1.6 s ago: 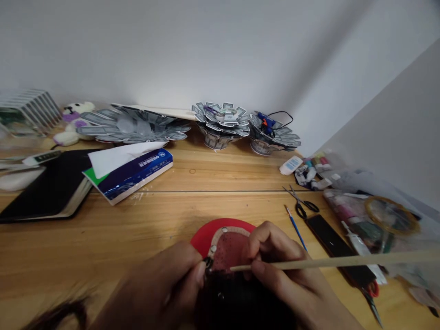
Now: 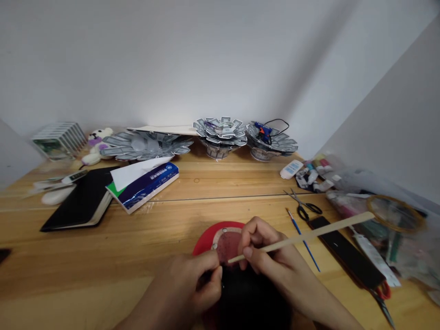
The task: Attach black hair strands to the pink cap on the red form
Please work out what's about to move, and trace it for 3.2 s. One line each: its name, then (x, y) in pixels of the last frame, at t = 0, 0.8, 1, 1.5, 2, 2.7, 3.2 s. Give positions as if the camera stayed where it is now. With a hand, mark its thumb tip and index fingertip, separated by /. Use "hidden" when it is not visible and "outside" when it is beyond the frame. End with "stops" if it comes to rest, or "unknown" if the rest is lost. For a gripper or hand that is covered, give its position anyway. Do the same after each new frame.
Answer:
long wooden stick: (301, 238) (295, 232) (293, 232) (290, 231) (304, 239) (285, 230) (293, 236)
small bundle of black hair strands: (207, 276) (204, 284) (203, 282) (202, 280) (202, 278) (203, 268) (199, 278)
left hand: (215, 272)/(206, 286) (216, 278)/(221, 302) (216, 271)/(217, 300) (216, 272)/(210, 300) (212, 270)/(207, 297) (203, 254)/(203, 286) (207, 268)/(197, 306)
right hand: (240, 246)/(247, 254) (238, 241)/(241, 253) (237, 241)/(242, 254) (239, 245)/(246, 259) (243, 252)/(249, 265) (241, 247)/(249, 256) (236, 248)/(234, 264)

